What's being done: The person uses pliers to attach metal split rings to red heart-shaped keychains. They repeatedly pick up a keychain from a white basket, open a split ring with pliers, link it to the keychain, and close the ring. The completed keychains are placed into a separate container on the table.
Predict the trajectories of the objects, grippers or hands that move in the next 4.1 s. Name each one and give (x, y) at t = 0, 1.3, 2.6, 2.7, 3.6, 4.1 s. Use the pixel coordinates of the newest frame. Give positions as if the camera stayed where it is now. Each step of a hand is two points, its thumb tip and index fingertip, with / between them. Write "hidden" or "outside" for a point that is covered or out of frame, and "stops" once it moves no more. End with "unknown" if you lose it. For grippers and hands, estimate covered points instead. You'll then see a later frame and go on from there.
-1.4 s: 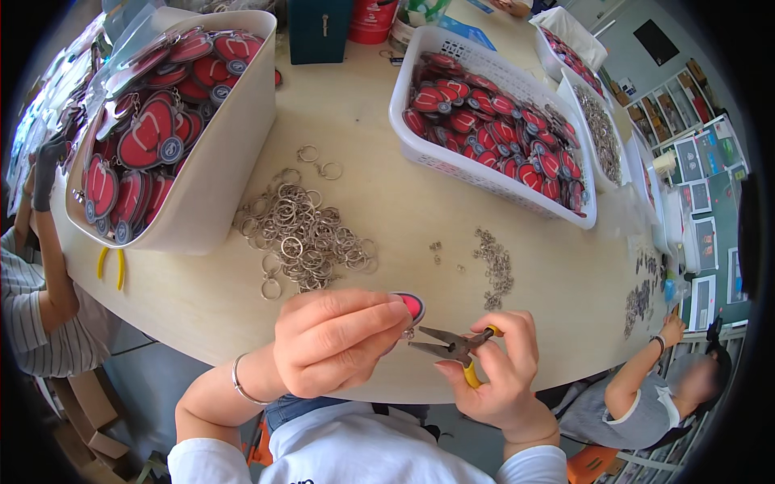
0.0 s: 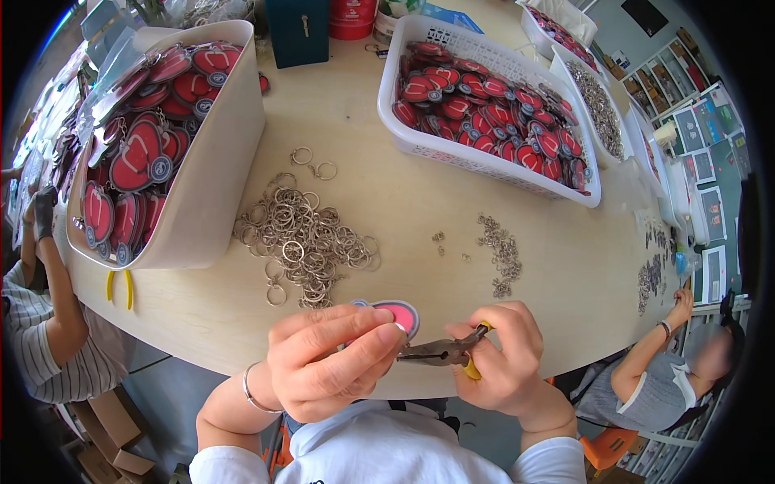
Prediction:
yellow-handled pliers: (457, 352) (496, 247) (480, 221) (481, 220) (495, 269) (487, 306)
red heart keychain charm: hidden hidden (408, 242) (409, 240) (431, 303) (426, 306)
left hand: (383, 337)/(391, 343) (421, 94)/(412, 72) (407, 249)/(402, 240) (409, 250)/(404, 239) (429, 284)/(438, 296) (430, 283)/(436, 306)
right hand: (463, 353)/(462, 338) (474, 268)/(485, 263) (468, 241)/(479, 238) (468, 240)/(479, 238) (452, 287)/(464, 277) (456, 301)/(463, 288)

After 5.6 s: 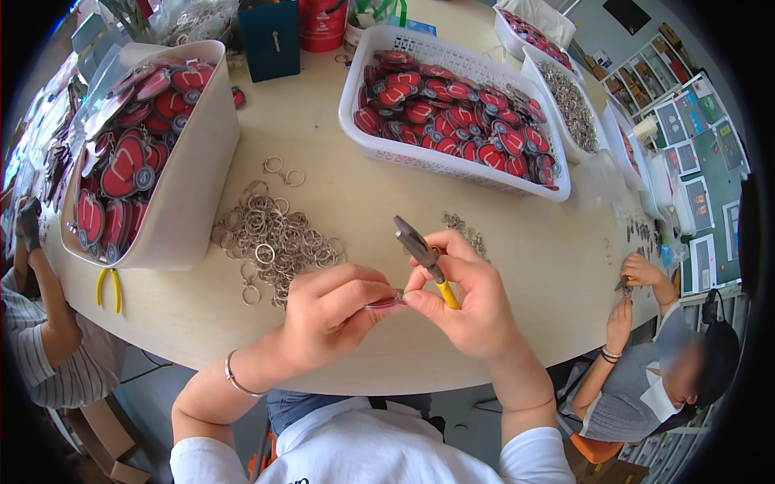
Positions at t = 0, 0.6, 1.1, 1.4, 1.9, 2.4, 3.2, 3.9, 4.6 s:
yellow-handled pliers: (427, 259) (425, 263) (305, 163) (314, 155) (368, 205) (373, 235) (375, 249) (412, 310) (403, 338)
red heart keychain charm: (383, 302) (378, 292) (275, 251) (296, 268) (314, 276) (326, 295) (322, 298) (316, 331) (315, 335)
metal split ring with chain: (294, 178) (294, 178) (294, 178) (301, 185) (334, 245) (318, 283) (313, 300) hidden hidden
small metal jump ring: (400, 296) (392, 283) (370, 277) (357, 273) (336, 267) (352, 280) (351, 292) (333, 319) (339, 324)
left hand: (391, 308)/(384, 293) (372, 295)/(377, 278) (284, 252)/(281, 246) (301, 263)/(301, 253) (328, 280)/(328, 258) (339, 303)/(337, 298) (340, 305)/(337, 299) (306, 321)/(313, 313) (308, 325)/(311, 317)
right hand: (406, 297)/(413, 290) (399, 289)/(408, 282) (307, 194)/(317, 180) (309, 194)/(321, 175) (354, 244)/(368, 230) (348, 284)/(367, 269) (345, 303)/(373, 289) (376, 353)/(397, 328) (391, 349)/(412, 346)

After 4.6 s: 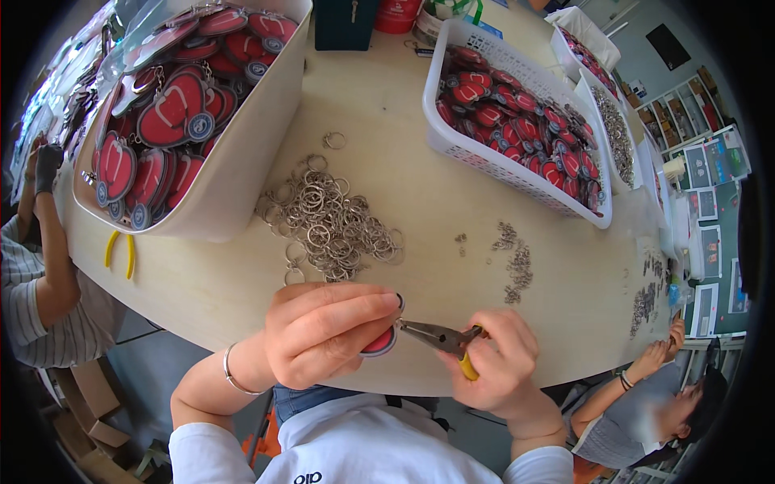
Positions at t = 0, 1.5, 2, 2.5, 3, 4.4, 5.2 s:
yellow-handled pliers: (455, 342) (419, 362) (424, 356) (424, 354) (501, 305) (525, 275) (505, 232)
red heart keychain charm: (380, 334) (358, 351) (357, 346) (358, 342) (219, 17) hidden hidden
small metal jump ring: (400, 323) (371, 350) (372, 345) (375, 337) hidden hidden hidden
left hand: (371, 321)/(382, 315) (360, 352)/(370, 336) (357, 339)/(371, 329) (354, 332)/(374, 322) (180, 30)/(180, 0) (470, 132)/(473, 117) (425, 243)/(421, 235)
right hand: (440, 351)/(464, 351) (402, 370)/(424, 362) (403, 366)/(425, 350) (403, 366)/(426, 354) (470, 326)/(487, 311) (505, 285)/(512, 278) (494, 256)/(502, 252)

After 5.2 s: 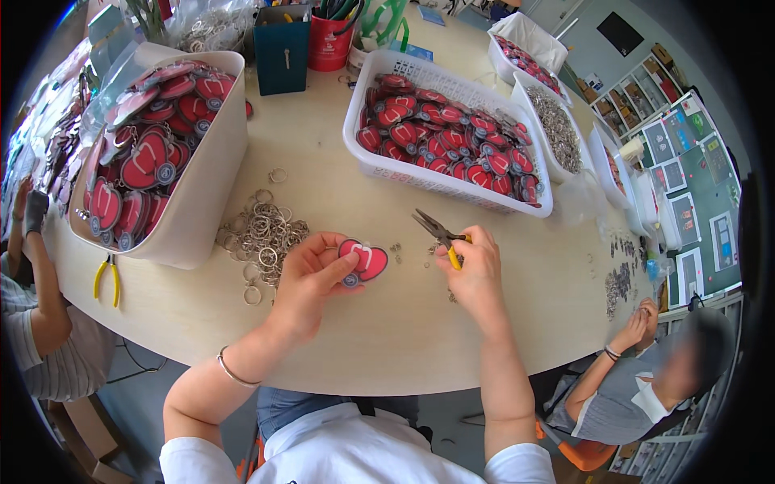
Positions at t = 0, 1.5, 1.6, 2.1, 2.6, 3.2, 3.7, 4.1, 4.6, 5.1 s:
yellow-handled pliers: (444, 237) (411, 261) (413, 259) (411, 256) (404, 252) (290, 159) (403, 199) (420, 225) (424, 241) (449, 283)
red heart keychain charm: (362, 261) (367, 283) (366, 283) (364, 292) (361, 279) (291, 242) (345, 279) (353, 295) stops
metal split ring with chain: (277, 177) (277, 177) (277, 177) (277, 177) (277, 177) (283, 175) (371, 234) (378, 272) (377, 287) hidden
small metal jump ring: hidden (387, 284) (386, 283) (389, 290) (371, 274) (314, 228) (364, 273) (377, 284) (377, 283) (371, 288)
left hand: (356, 253)/(354, 247) (379, 284)/(372, 271) (379, 285)/(370, 272) (379, 299)/(373, 286) (357, 284)/(360, 269) (307, 237)/(303, 228) (355, 280)/(354, 272) (367, 295)/(367, 286) (368, 296)/(367, 285) (356, 296)/(362, 283)
right hand: (437, 261)/(444, 256) (391, 288)/(411, 280) (389, 287)/(407, 278) (391, 283)/(399, 279) (373, 275)/(381, 273) (288, 184)/(295, 174) (373, 238)/(384, 234) (387, 279)/(402, 272) (388, 295)/(407, 289) (404, 332)/(426, 310)

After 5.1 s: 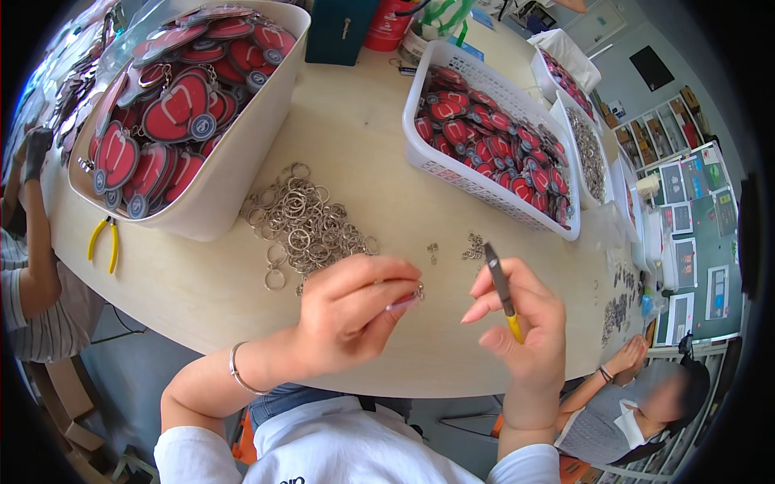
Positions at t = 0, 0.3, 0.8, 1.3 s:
yellow-handled pliers: (505, 299) (473, 326) (463, 337) (457, 346)
red heart keychain charm: (402, 301) (400, 327) stops
small metal jump ring: (420, 292) (419, 317) (412, 324) (417, 330)
left hand: (400, 298)/(413, 286) (381, 320)/(409, 301) (386, 322)/(400, 314) (387, 329)/(407, 320)
right hand: (458, 344)/(473, 321) (443, 354)/(480, 337) (442, 351)/(475, 343) (434, 356)/(463, 354)

